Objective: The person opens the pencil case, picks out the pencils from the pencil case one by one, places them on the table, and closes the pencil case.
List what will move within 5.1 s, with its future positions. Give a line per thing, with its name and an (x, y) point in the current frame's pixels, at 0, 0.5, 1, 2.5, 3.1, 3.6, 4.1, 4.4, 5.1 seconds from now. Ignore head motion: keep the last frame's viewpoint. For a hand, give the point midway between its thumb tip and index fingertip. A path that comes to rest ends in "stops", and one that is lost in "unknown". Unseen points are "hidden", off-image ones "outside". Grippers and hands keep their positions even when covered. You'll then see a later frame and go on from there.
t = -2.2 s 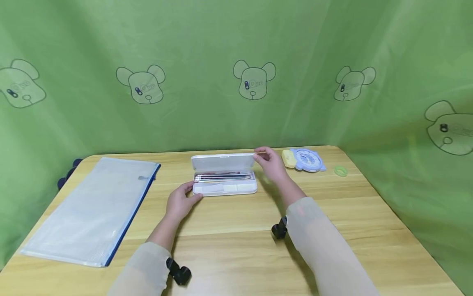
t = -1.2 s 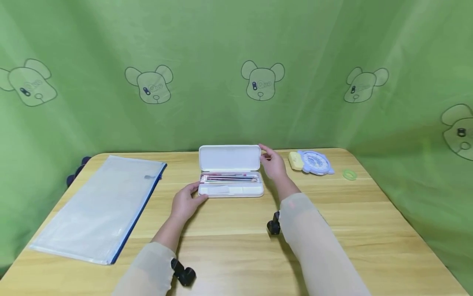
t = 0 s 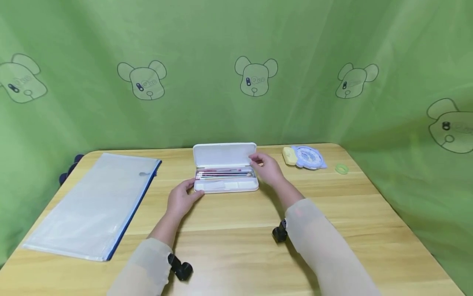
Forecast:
blue-green pencil: hidden hidden (225, 171) (250, 197) stops
right hand: (262, 160) (254, 171) (254, 172) (280, 196) (279, 197) (277, 185) (259, 171) (256, 171) (253, 172)

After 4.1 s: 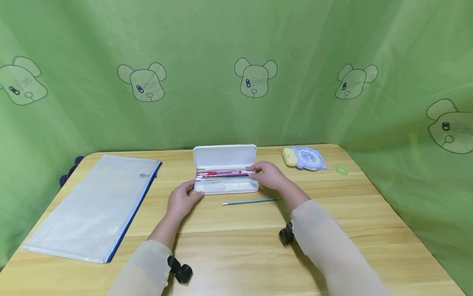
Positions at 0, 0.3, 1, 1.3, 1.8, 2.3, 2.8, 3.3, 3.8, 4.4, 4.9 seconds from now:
red pencil: hidden hidden (226, 175) (226, 174) (229, 170) (243, 175) (254, 196) (256, 205) stops
right hand: (260, 172) (256, 172) (253, 173) (253, 174) (259, 172) (276, 178) (287, 195) (286, 201) (285, 204) (285, 203) (274, 188)

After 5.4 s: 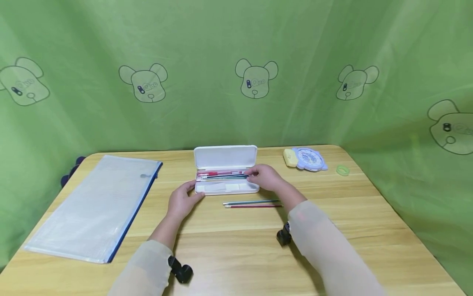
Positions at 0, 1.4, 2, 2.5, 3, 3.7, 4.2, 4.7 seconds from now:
teal pencil: hidden (228, 176) (236, 176) (256, 198) (261, 212) stops
right hand: (257, 176) (254, 177) (267, 179) (287, 199) (292, 211) (290, 211) (289, 211) (284, 197)

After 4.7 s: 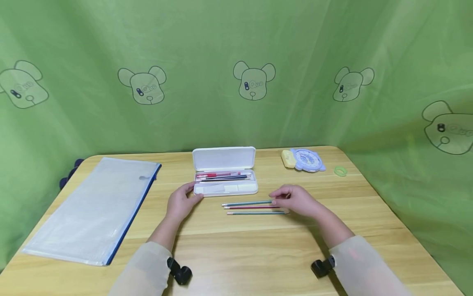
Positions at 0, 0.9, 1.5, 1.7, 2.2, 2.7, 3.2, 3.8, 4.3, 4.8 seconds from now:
dark purple striped pencil: hidden hidden hidden hidden hidden (226, 179) (226, 179) (229, 175) (243, 179) (258, 202)
right hand: (282, 198) (253, 174) (251, 175) (251, 176) (251, 177) (251, 176) (250, 176) (257, 174) (278, 180) (289, 201)

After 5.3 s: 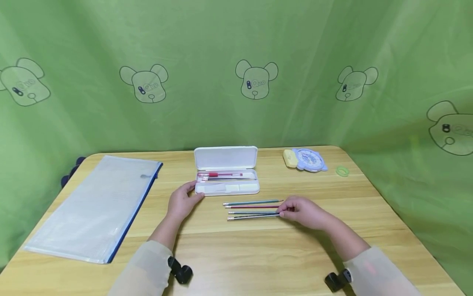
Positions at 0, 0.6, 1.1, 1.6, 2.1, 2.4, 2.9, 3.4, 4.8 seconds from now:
tan wooden pencil: hidden hidden hidden hidden hidden hidden (228, 181) (229, 178) (260, 196)
right hand: (290, 213) (290, 218) (289, 217) (278, 195) (261, 178) (255, 179) (255, 180) (256, 179) (296, 199)

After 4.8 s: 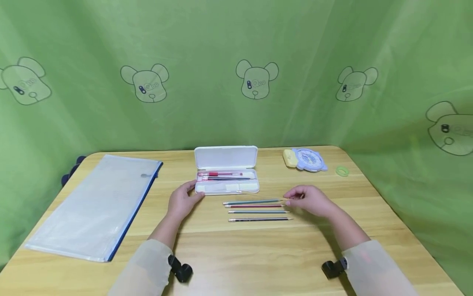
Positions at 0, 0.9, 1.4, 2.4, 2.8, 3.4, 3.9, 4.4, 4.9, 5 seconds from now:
tan wooden pencil: (260, 196) (264, 225) stops
right hand: (296, 199) (293, 222) (294, 223) (287, 211) (277, 188) (258, 175) (253, 178) (253, 179) (254, 176) (255, 174)

